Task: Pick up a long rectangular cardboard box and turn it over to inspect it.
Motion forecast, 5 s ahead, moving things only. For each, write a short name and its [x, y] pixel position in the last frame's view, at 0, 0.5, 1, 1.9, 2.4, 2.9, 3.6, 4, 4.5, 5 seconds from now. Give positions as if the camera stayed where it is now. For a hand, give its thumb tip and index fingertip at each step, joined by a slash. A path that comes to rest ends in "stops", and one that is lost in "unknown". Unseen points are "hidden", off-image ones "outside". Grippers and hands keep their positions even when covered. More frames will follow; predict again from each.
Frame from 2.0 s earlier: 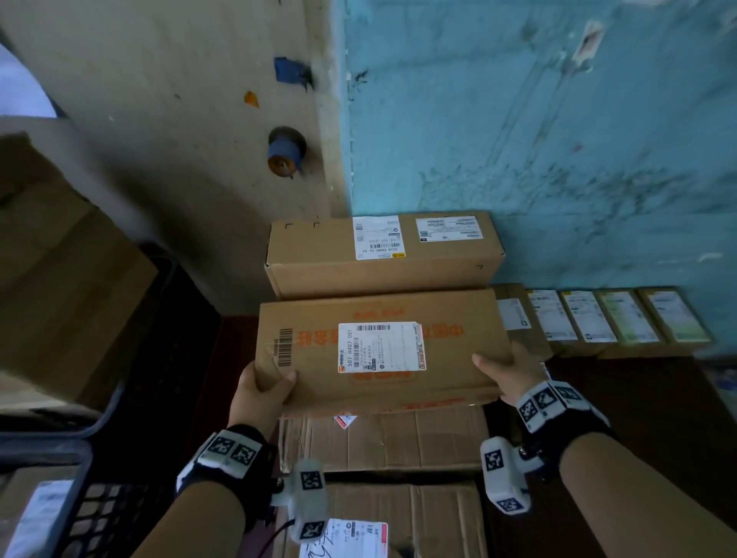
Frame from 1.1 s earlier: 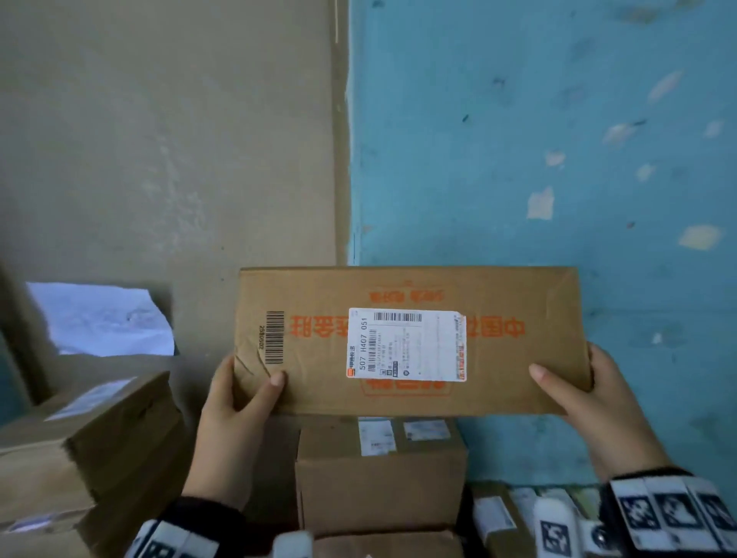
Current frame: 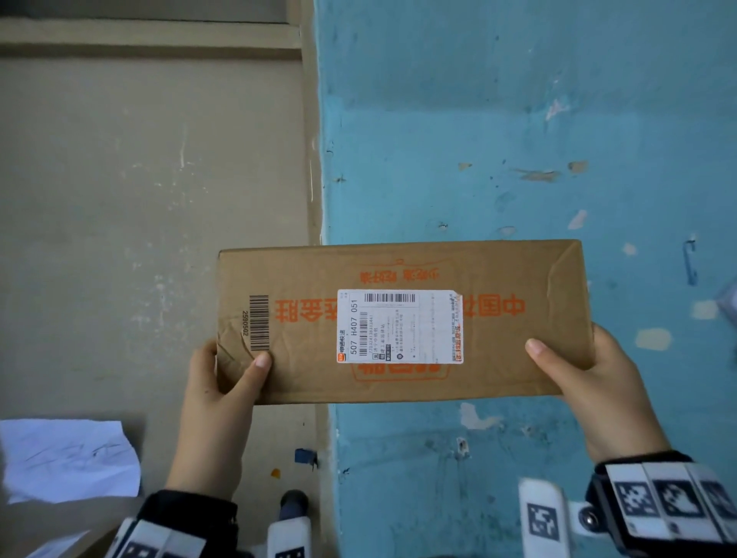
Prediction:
long cardboard box with red-orange print: [403, 321] [401, 329] [411, 352] [400, 337] [383, 316] [386, 357] [391, 337] [388, 335] [394, 346] [383, 354]
left hand: [264, 355]/[252, 338] [228, 333]/[246, 346] [251, 380]/[263, 330] [247, 355]/[244, 331] [218, 335]/[228, 329] [261, 379]/[236, 316] [244, 368]/[242, 345] [237, 371]/[234, 346] [250, 416]/[224, 336] [224, 386]/[230, 376]
right hand: [527, 343]/[538, 321] [591, 338]/[553, 341] [582, 365]/[554, 328] [541, 342]/[545, 312] [566, 383]/[531, 342] [539, 380]/[539, 314] [541, 388]/[524, 331] [520, 358]/[528, 334] [580, 385]/[544, 340] [542, 388]/[527, 343]

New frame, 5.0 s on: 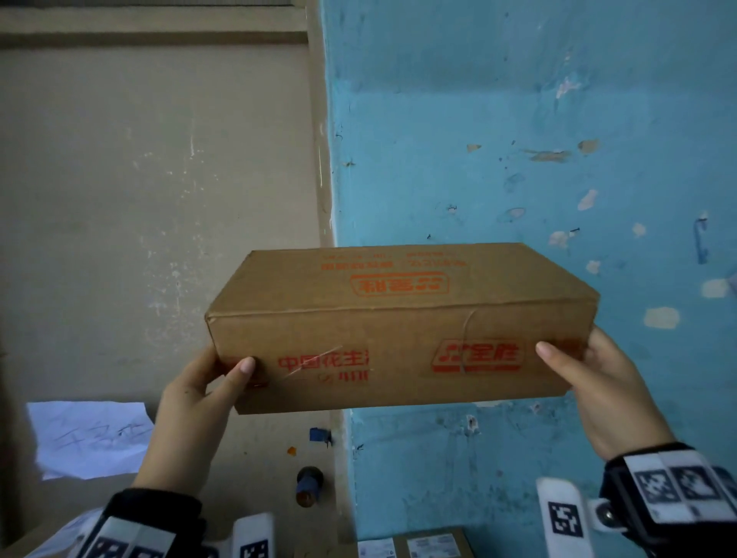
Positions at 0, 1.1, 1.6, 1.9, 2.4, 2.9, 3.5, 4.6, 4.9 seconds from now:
long cardboard box with red-orange print: [401, 328] [406, 343] [403, 358] [399, 358] [376, 341] [352, 335] [390, 332] [437, 352] [443, 351]
left hand: [250, 360]/[255, 350] [220, 353]/[236, 336] unknown
right hand: [555, 354]/[539, 317] [541, 369]/[536, 332] [554, 376]/[534, 344] [532, 363]/[537, 343] [501, 354]/[534, 321] [442, 346]/[444, 302] [486, 326]/[432, 324] [522, 432]/[465, 360] [552, 396]/[515, 376]

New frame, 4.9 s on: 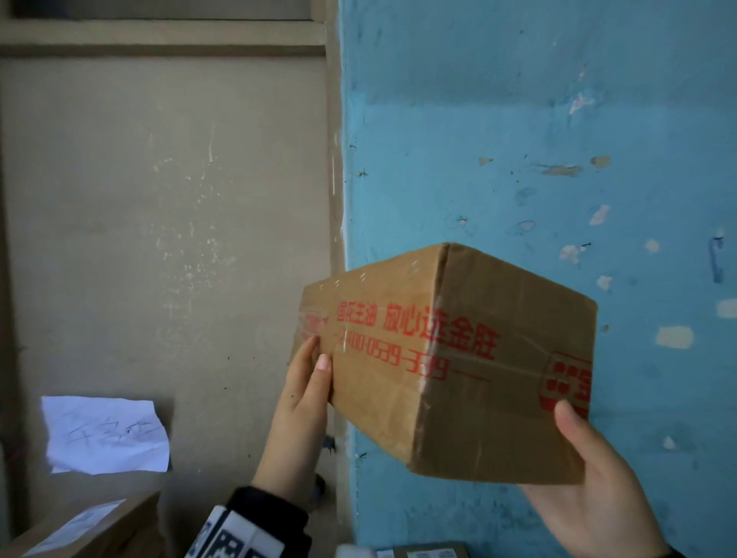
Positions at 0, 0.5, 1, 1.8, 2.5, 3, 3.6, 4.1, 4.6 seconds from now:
long cardboard box with red-orange print: [449, 362] [439, 387] [412, 373] [378, 372] [414, 371] [422, 368] [411, 331] [354, 301] [383, 342]
left hand: [327, 353]/[326, 326] [266, 366]/[289, 372] [238, 369]/[259, 363] [219, 383]/[227, 383] [231, 384]/[236, 363] [258, 377]/[281, 369] [251, 353]/[288, 336] [238, 336]/[277, 305] [329, 372]/[300, 338]
right hand: [559, 413]/[522, 391] [585, 392]/[522, 362] [588, 375]/[539, 348] [541, 385]/[519, 353] [571, 390]/[555, 368] [576, 405]/[558, 387] [549, 362]/[555, 350] [469, 331]/[478, 287] [458, 394]/[435, 319]

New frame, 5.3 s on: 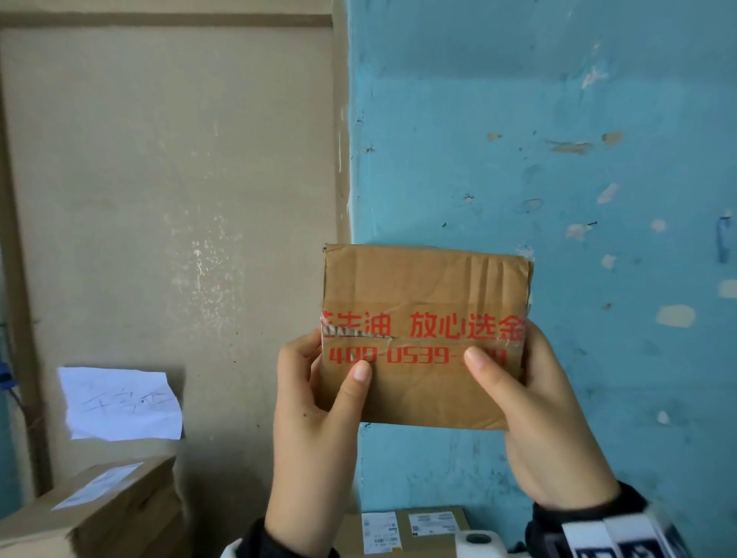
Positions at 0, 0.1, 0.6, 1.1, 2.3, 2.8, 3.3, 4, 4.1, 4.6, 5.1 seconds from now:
long cardboard box with red-orange print: [424, 336] [426, 338] [436, 349] [385, 337] [428, 313] [424, 314] [369, 354] [345, 429] [361, 425] [721, 490] outside
left hand: [372, 364]/[343, 339] [370, 385]/[342, 345] [403, 410]/[373, 347] [363, 395]/[322, 361] unknown
right hand: [463, 352]/[470, 315] [518, 342]/[476, 317] [550, 363]/[489, 324] [492, 378]/[479, 297] [563, 319]/[575, 314] [568, 319]/[581, 316] [513, 359]/[516, 354] [485, 443]/[491, 443] [513, 445]/[519, 449] outside outside

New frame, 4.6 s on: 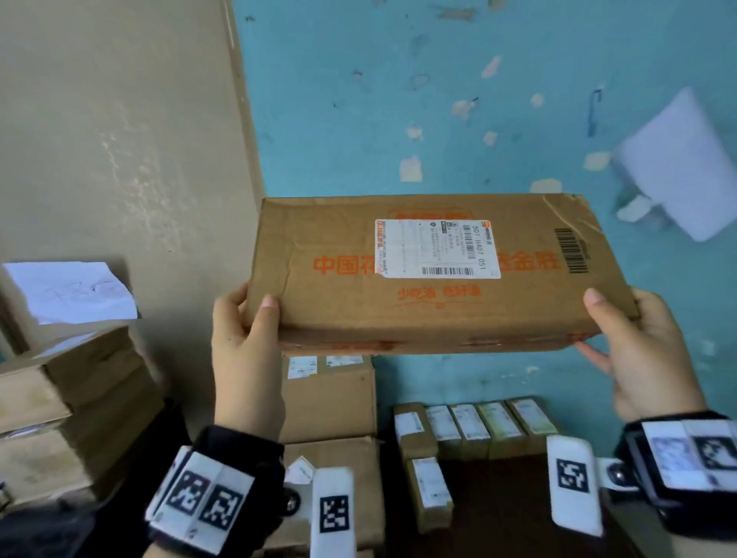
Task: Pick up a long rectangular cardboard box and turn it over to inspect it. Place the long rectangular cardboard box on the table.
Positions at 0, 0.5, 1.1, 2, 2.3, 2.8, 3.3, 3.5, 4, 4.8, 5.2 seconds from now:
long cardboard box with red-orange print: [438, 273] [609, 347] [563, 402] [529, 467] [519, 470] [513, 468] [514, 467] [507, 470] stops
left hand: [265, 294]/[258, 276] [470, 361]/[470, 350] [476, 424]/[475, 412] [463, 489]/[462, 475] [459, 497]/[452, 485] [454, 488]/[447, 479] [457, 485]/[443, 475] [456, 473]/[435, 459] [445, 391]/[446, 380] [451, 374]/[451, 361] [322, 420]/[329, 398]
right hand: [587, 289]/[595, 283] outside [680, 415]/[676, 407] [609, 469]/[617, 472] [595, 466]/[594, 465] [581, 460]/[582, 458] [580, 453]/[583, 456] [581, 439]/[584, 437] [567, 376]/[567, 358] [568, 366]/[556, 330] [484, 397]/[481, 359]

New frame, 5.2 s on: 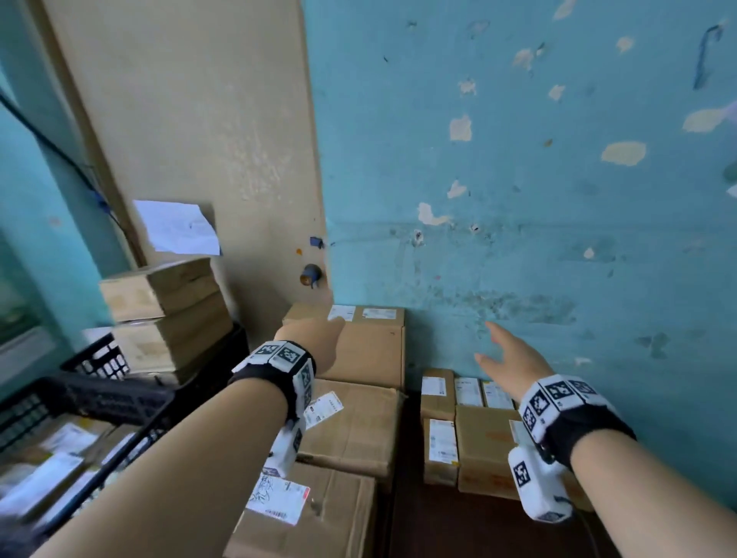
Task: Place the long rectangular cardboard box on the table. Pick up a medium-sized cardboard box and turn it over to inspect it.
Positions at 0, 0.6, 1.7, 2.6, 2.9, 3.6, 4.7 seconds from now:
medium cardboard box with a hole and scribbled label: [305, 515] [305, 515] [305, 515] [302, 530] [305, 518] [323, 299] [302, 106]
left hand: [321, 341]/[335, 328] [225, 321]/[235, 314] [250, 483]/[243, 460] [247, 509]/[233, 491] [241, 496]/[236, 478] [250, 287]/[241, 263] [204, 135]/[200, 107]
right hand: [476, 353]/[485, 319] [301, 332]/[317, 308] [338, 483]/[364, 484] [337, 515]/[365, 511] [351, 496]/[366, 495] [368, 292]/[386, 284] [332, 111]/[389, 91]

